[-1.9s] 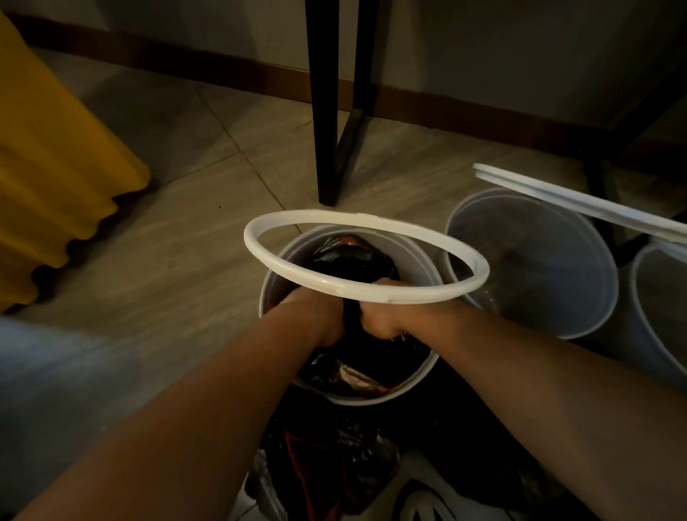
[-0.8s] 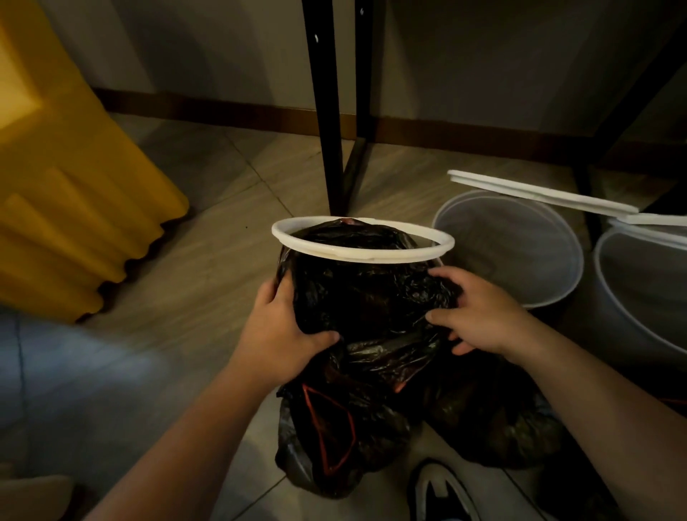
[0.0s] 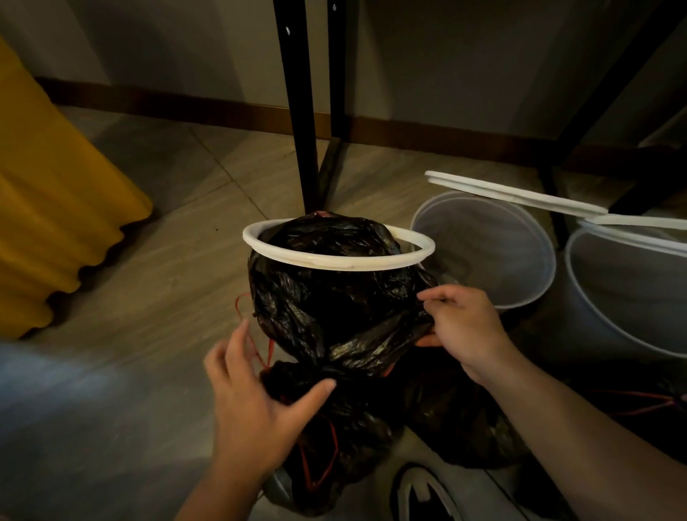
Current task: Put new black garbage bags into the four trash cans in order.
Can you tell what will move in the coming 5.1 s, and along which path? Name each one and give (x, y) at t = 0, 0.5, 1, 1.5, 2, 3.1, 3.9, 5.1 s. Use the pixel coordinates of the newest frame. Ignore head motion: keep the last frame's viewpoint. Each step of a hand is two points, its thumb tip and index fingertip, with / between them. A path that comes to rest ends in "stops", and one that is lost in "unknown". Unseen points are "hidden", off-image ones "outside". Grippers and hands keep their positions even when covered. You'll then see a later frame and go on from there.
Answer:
new black garbage bag: (341, 295) (342, 298) (340, 298) (339, 293) (325, 287) (326, 303) (332, 294) (332, 296)
full black garbage bag tied with red drawstring: (331, 440) (330, 451) (330, 457) (323, 447) stops
right hand: (428, 300)/(412, 294) (424, 309)/(413, 298) (417, 306)/(413, 299) (428, 302)/(419, 291) (399, 321)/(402, 284) (411, 310)/(408, 292) (357, 244)/(358, 224) (362, 218)/(365, 228)

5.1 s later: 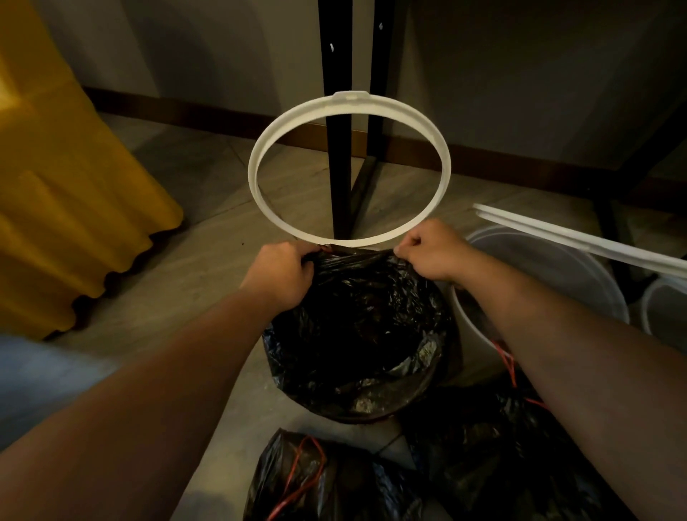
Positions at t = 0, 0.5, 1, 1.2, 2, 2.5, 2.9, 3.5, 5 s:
round translucent trash can with white hinged ring: (356, 328) (356, 328) (356, 328) (356, 328) (357, 333) (347, 345) (344, 360) (349, 373) (343, 331)
new black garbage bag: (356, 333) (362, 333) (363, 329) (361, 328) (357, 337) (347, 349) (344, 365) (348, 378) (332, 323)
left hand: (305, 259)/(320, 246) (314, 279)/(339, 242) (316, 264)/(324, 246) (320, 255)/(326, 247) (302, 265)/(306, 270) (305, 258)/(307, 270) (259, 322)/(277, 331) (270, 323)/(271, 343) (288, 347)/(272, 310)
right hand: (396, 248)/(399, 260) (367, 256)/(369, 255) (392, 246)/(390, 247) (388, 246)/(385, 247) (385, 262)/(378, 269) (371, 265)/(370, 264) (414, 281)/(402, 300) (440, 385)/(422, 379) unknown

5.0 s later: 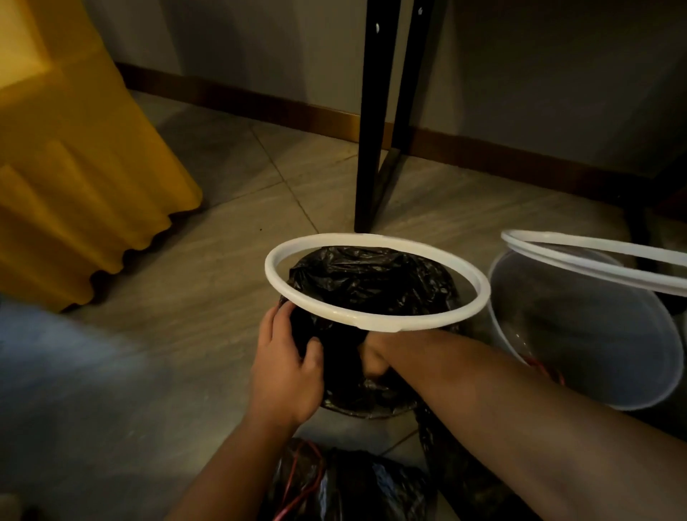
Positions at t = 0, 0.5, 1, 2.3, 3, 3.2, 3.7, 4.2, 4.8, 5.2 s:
new black garbage bag: (360, 317) (365, 309) (360, 330) (367, 326) (367, 326) (367, 326) (367, 326) (373, 303) (366, 319) (375, 312)
left hand: (313, 338)/(298, 299) (323, 348)/(298, 292) (236, 267)/(236, 252) (287, 332)/(269, 321) (291, 348)/(295, 365) (314, 364)/(303, 368) (312, 357)/(286, 348) (282, 308)/(288, 285) (305, 278)/(301, 250) (300, 281)/(300, 250)

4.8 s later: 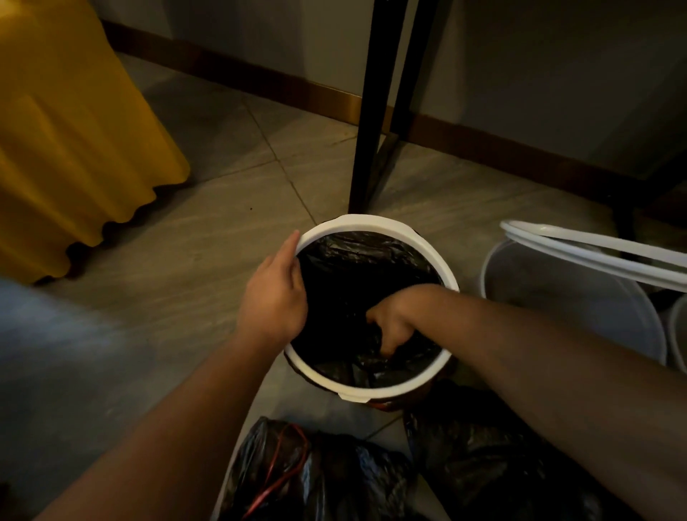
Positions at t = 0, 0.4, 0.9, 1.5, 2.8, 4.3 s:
round translucent trash can with white hinged ring: (367, 309) (375, 306) (380, 305) hidden hidden hidden
new black garbage bag: (356, 304) (365, 297) (373, 266) stops
left hand: (297, 259)/(294, 230) (291, 262)/(292, 229) (304, 259)/(289, 236) outside unknown
right hand: (384, 361)/(373, 326) (350, 368)/(352, 354) (361, 331)/(351, 323) outside unknown

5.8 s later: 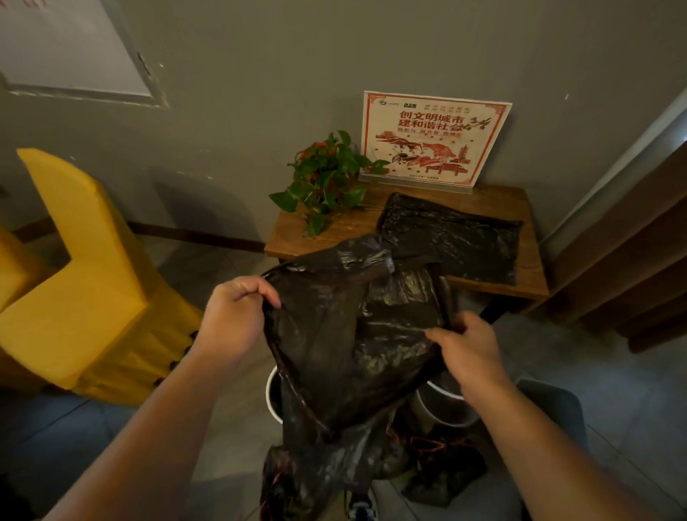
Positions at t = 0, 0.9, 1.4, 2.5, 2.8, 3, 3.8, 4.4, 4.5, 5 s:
new black garbage bag: (352, 344) (333, 368) (352, 360) (372, 367) (374, 365) (376, 379) (381, 384) (363, 384) (360, 390) (338, 440)
left hand: (256, 301)/(284, 303) (269, 313)/(280, 296) (271, 341)/(268, 343) (300, 359)/(309, 327) (309, 367)/(306, 330) (309, 375)/(311, 341) (316, 384)/(315, 336) (310, 371)/(324, 362) (309, 377)/(319, 362) (296, 443)/(300, 405)
right hand: (425, 329)/(434, 320) (394, 308)/(348, 298) (415, 333)/(416, 314) (442, 349)/(431, 343) (445, 375)/(435, 329) (443, 369)/(439, 331) (436, 373)/(447, 336) (419, 388)/(409, 394) (414, 391)/(397, 388) (378, 445)/(381, 400)

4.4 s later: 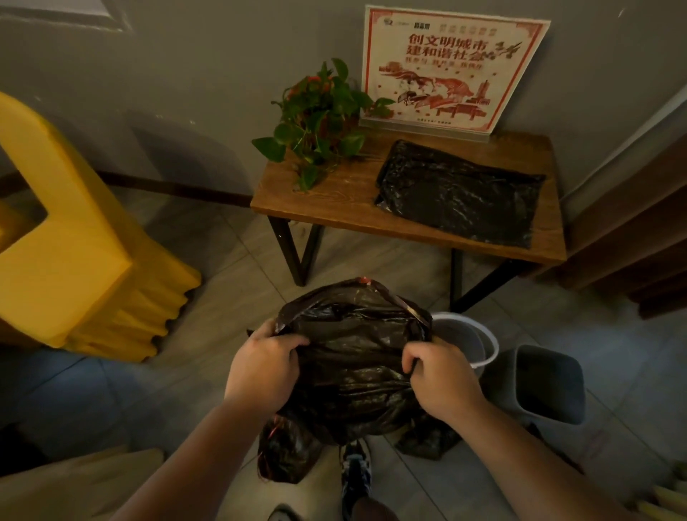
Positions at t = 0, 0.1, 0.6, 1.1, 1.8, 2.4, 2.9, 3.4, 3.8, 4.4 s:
new black garbage bag: (352, 360) (348, 366) (328, 410) (369, 374) (376, 345) (371, 344) (371, 344) (360, 348) stops
left hand: (292, 344)/(309, 334) (292, 351)/(304, 334) (283, 412)/(288, 373) (344, 383)/(347, 350) (367, 332)/(368, 339) (355, 345)/(361, 339) (350, 345)/(355, 342) (342, 348)/(352, 343) (341, 343)/(341, 340) (349, 332)/(344, 335)
right hand: (415, 365)/(403, 373) (409, 368)/(391, 364) (370, 416)/(374, 370) (391, 386)/(400, 359) (386, 336)/(394, 323) (379, 358)/(378, 350) (379, 355)/(378, 346) (371, 349)/(371, 345) (391, 350)/(389, 338) (388, 341)/(388, 330)

